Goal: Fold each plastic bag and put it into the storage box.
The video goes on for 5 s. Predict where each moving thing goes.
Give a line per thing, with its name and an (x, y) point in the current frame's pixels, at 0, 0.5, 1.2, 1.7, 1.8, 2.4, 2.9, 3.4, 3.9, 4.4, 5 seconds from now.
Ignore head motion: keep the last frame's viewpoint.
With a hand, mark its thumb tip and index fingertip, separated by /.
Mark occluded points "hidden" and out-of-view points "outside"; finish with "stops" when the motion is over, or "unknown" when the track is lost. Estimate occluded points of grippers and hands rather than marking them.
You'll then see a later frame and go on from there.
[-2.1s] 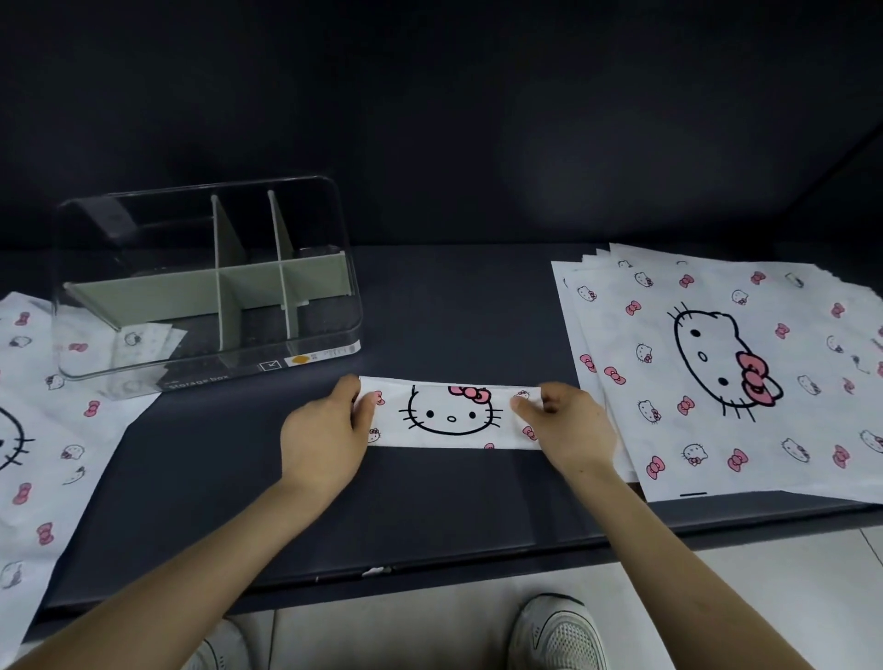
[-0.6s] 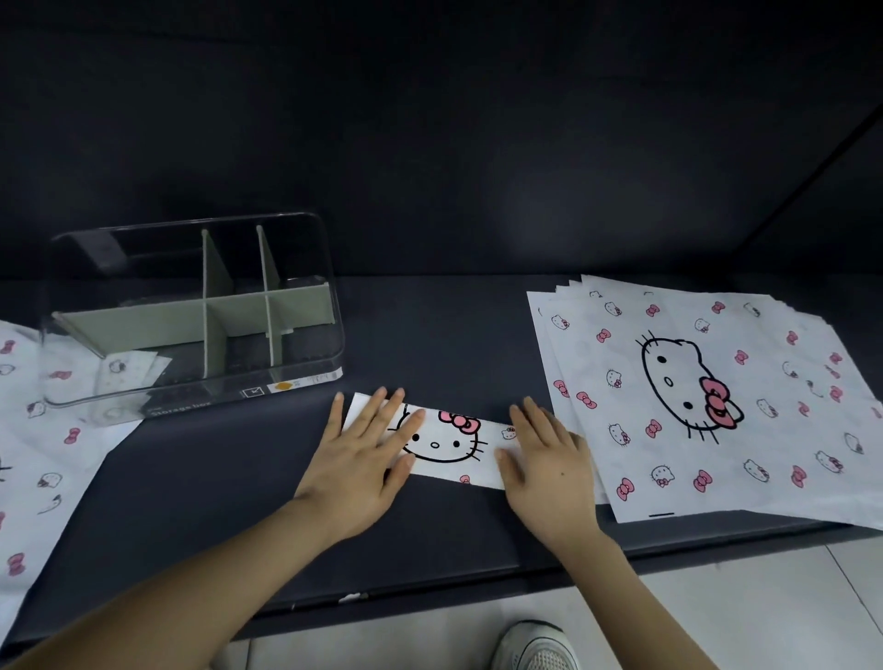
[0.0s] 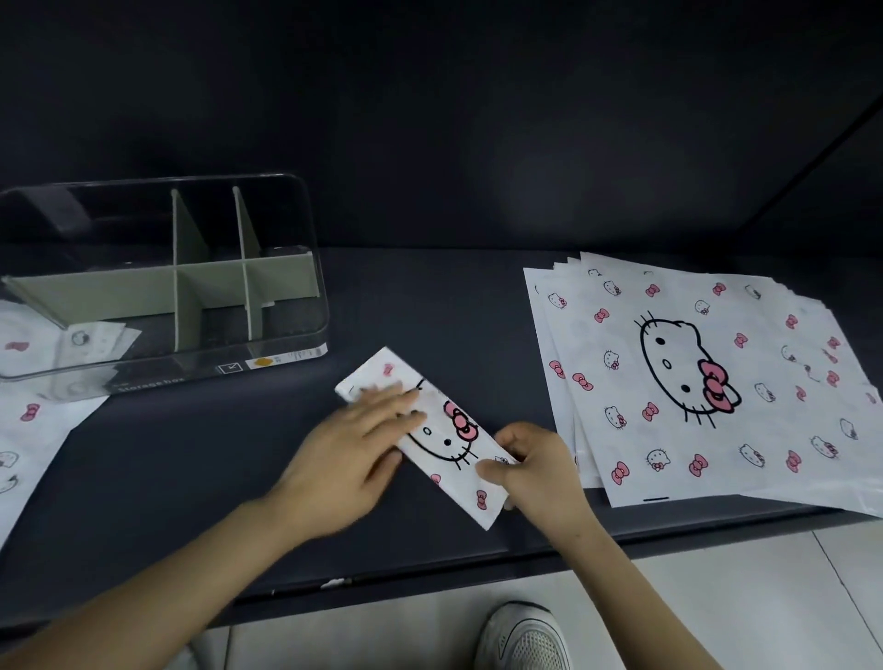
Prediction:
white Hello Kitty plastic bag: (430, 437) (422, 399) (423, 410) (419, 421) (418, 423) (421, 424) (423, 426) (429, 425) (419, 462) (354, 366) (268, 181)
left hand: (401, 447)/(423, 413) (408, 425)/(384, 465) (401, 418)/(401, 438) (399, 439)/(393, 413) (400, 444)/(397, 414) (412, 442)/(422, 410) (420, 450)/(427, 404) (431, 450)/(422, 416) (395, 396)/(402, 384) (306, 339)/(316, 339) (191, 317)/(178, 287)
right hand: (482, 468)/(490, 465) (495, 393)/(484, 399) (448, 418)/(465, 455) (437, 429)/(441, 446) (437, 429)/(441, 446) (440, 428)/(444, 445) (437, 452)/(470, 422) (452, 441)/(464, 440) (457, 459)/(458, 446) (387, 372)/(384, 363) (290, 180)/(282, 176)

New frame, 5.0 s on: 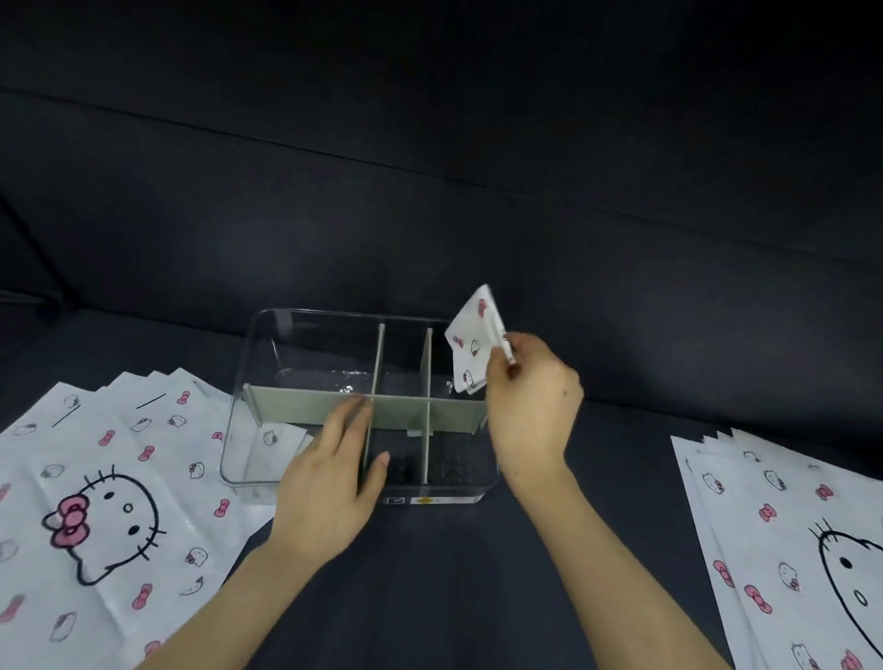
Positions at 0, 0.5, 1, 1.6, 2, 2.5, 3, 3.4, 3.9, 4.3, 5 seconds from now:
white Hello Kitty plastic bag: (477, 340) (462, 363) (476, 371) (492, 373) stops
white Hello Kitty plastic bag: (105, 528) (105, 528) (105, 528) (137, 529) (125, 548) (153, 545) (477, 630) (576, 605) (604, 631) (619, 610) (611, 592)
clear storage box with green dividers: (367, 410) (371, 415) (402, 416) stops
left hand: (384, 451)/(368, 412) (400, 471)/(368, 419) (416, 466)/(387, 407) (181, 543)/(159, 502) (144, 524)/(150, 521) (124, 520)/(148, 485) (432, 654)/(443, 590) outside/(550, 617) outside/(566, 650) (531, 599)/(535, 592) (512, 614)/(514, 605)
right hand: (507, 350)/(497, 343) (478, 376)/(470, 377) (456, 402)/(479, 381) (266, 545)/(286, 510) (211, 529)/(246, 512) (264, 436)/(237, 439) (592, 570)/(577, 557) (642, 614)/(654, 565) outside (728, 599)/(690, 632) (747, 613)/(759, 662)

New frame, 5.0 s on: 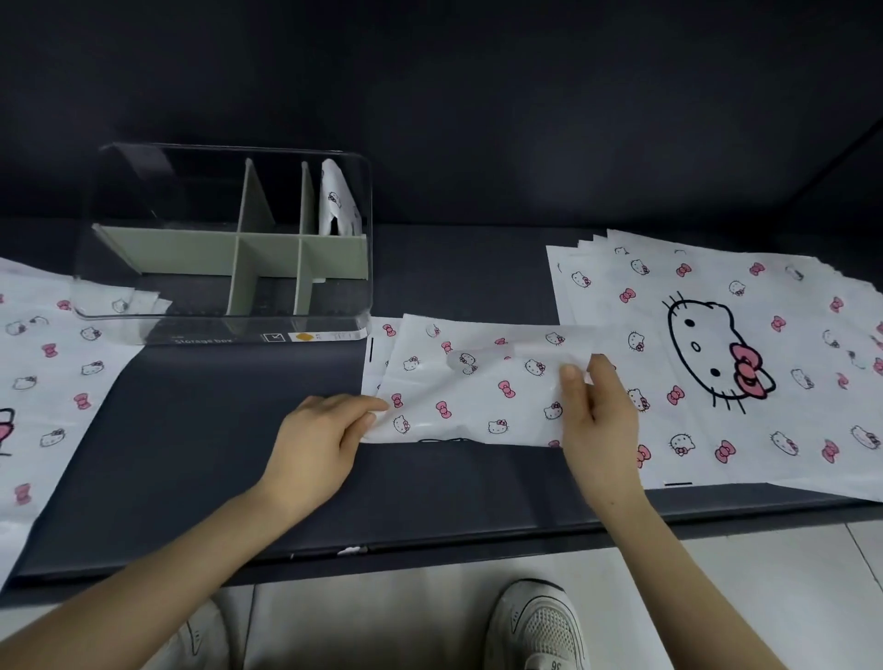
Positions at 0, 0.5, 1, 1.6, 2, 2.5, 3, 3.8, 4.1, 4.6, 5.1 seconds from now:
white Hello Kitty plastic bag: (477, 384) (473, 395) (482, 417) (484, 418) (483, 418) (481, 421) (473, 434) (465, 431) (459, 419) (459, 412) (459, 412)
left hand: (368, 410)/(382, 408) (363, 408)/(380, 404) (384, 418)/(394, 405) (446, 457)/(450, 405) (451, 461)/(461, 404) (452, 465)/(462, 403) (402, 446)/(413, 409) (392, 427)/(393, 430) (380, 399)/(372, 390) (418, 410)/(416, 384) (418, 421)/(411, 382)
right hand: (569, 364)/(571, 396) (553, 423)/(573, 373) (564, 439)/(569, 399) (563, 448)/(566, 405) (490, 468)/(505, 424) (522, 489)/(524, 486) (530, 473)/(528, 468) (546, 445)/(560, 460) (544, 419)/(564, 441) (538, 401)/(537, 418) (548, 396)/(554, 431)

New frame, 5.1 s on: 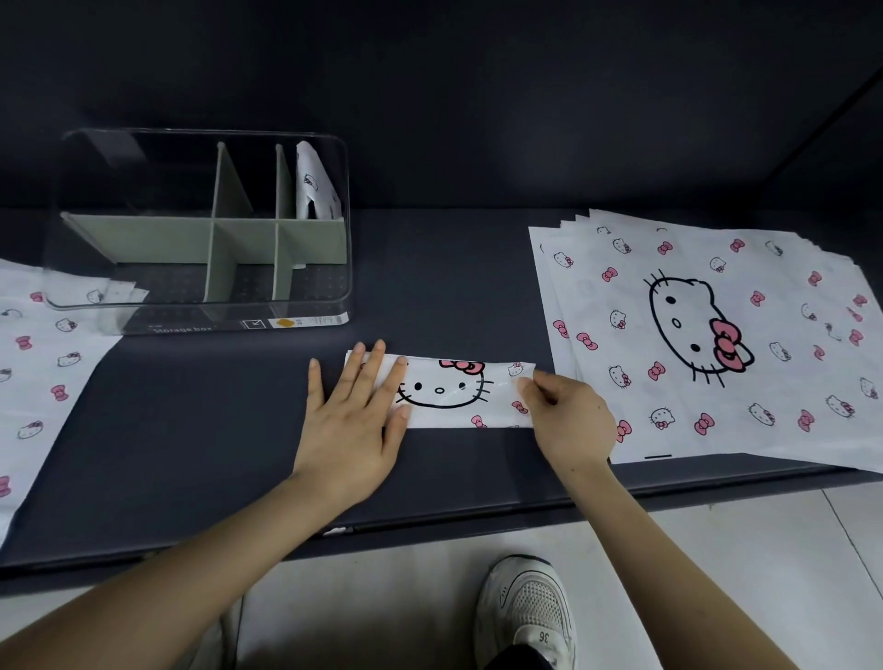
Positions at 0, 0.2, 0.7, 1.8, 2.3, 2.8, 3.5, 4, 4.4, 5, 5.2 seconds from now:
white Hello Kitty plastic bag: (441, 392) (440, 394) (443, 393) (432, 421) (434, 385) (421, 376) (414, 395) (419, 406) (418, 403) (422, 397) (420, 395)
left hand: (402, 403)/(395, 365) (412, 406)/(399, 360) (413, 409)/(399, 361) (443, 474)/(457, 430) (416, 397)/(426, 429) (395, 389)/(420, 402) (395, 424)/(388, 369) (406, 418)/(412, 370) (413, 413)/(402, 376) stops
right hand: (531, 375)/(537, 409) (531, 376)/(547, 346) (486, 412)/(495, 378) (473, 452)/(485, 416) (456, 409)/(452, 407) (439, 405)/(438, 392) (444, 396)/(449, 415) (449, 405)/(453, 422) (434, 410)/(437, 381) (454, 410)/(458, 402) (457, 412)/(454, 384)

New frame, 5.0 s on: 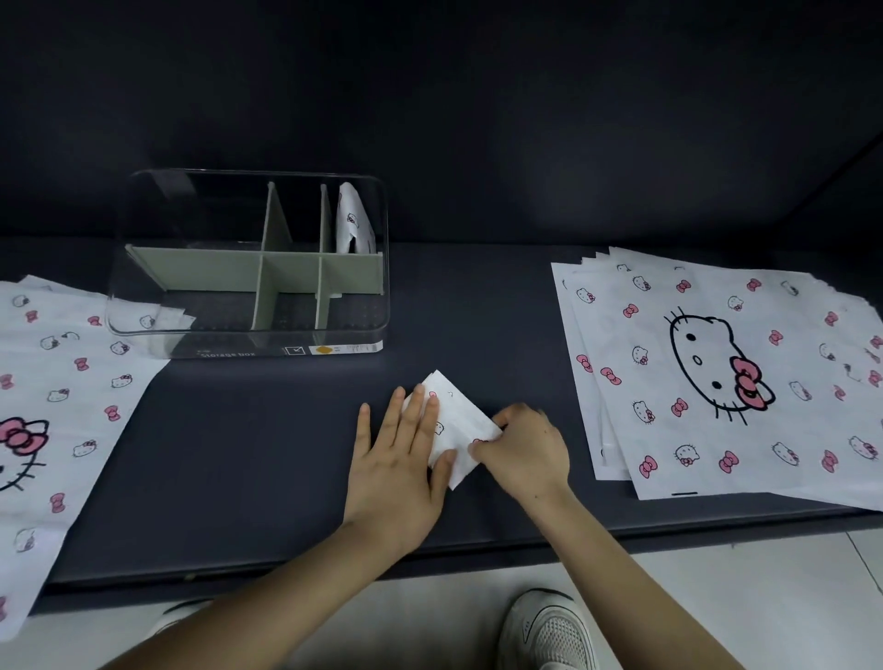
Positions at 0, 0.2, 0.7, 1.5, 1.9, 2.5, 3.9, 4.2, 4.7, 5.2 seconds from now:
white Hello Kitty plastic bag: (353, 221) (353, 221) (353, 221) (369, 270) (354, 267) (390, 234) (343, 216) stops
white Hello Kitty plastic bag: (451, 427) (450, 425) (423, 377) (417, 221) (397, 259) (403, 232) (368, 217) stops
white Hello Kitty plastic bag: (28, 453) (28, 453) (28, 453) (28, 453) (28, 453) (28, 453) outside (82, 383) (426, 458) (465, 434)
clear storage box with green dividers: (254, 268) (254, 268) (254, 268) (269, 295) (271, 295) (319, 290) (271, 266) stops
left hand: (442, 439)/(423, 403) (443, 438)/(427, 403) (394, 369)/(403, 347) (351, 243)/(344, 209) (353, 272)/(349, 251) (392, 256)/(380, 217) outside (96, 372)/(113, 333) (403, 455)/(413, 416) (429, 453)/(431, 420)
right hand: (481, 441)/(486, 433) (485, 443)/(483, 415) (448, 373)/(437, 362) (437, 202)/(424, 202) (418, 239)/(415, 248) (399, 223)/(397, 246) (200, 319)/(207, 298) (168, 245)/(261, 223) (537, 361)/(528, 332) (479, 511)/(476, 478)

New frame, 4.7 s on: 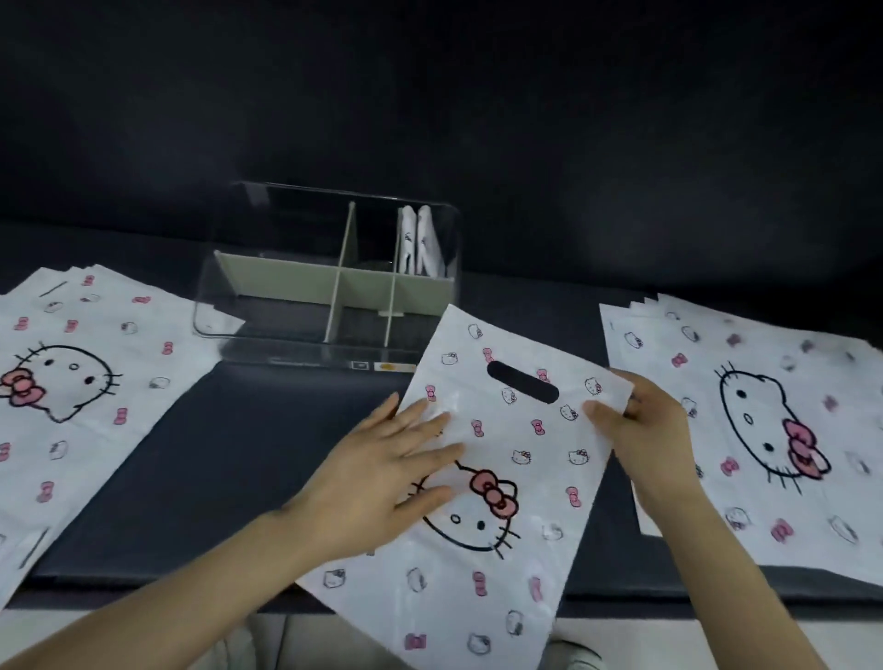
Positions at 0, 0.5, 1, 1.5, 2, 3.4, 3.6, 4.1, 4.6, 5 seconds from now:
white Hello Kitty plastic bag: (469, 490) (509, 470) (538, 472) (525, 461) (523, 459) (527, 466) (519, 468) (515, 452) stops
left hand: (451, 485)/(459, 445) (472, 486)/(471, 449) (473, 491)/(477, 455) (430, 456)/(435, 417) (475, 466)/(479, 444) (470, 505)/(481, 462) (459, 462)/(461, 458) (430, 435)/(434, 411) (478, 450)/(472, 422) (482, 459)/(475, 415)
right hand: (590, 403)/(585, 372) (520, 552)/(515, 516) (568, 491)/(564, 500) (598, 460)/(608, 482) (608, 451)/(625, 474) (586, 502)/(584, 512) (576, 489)/(589, 505) (583, 431)/(586, 442) (580, 431)/(582, 435) (564, 443)/(589, 410)

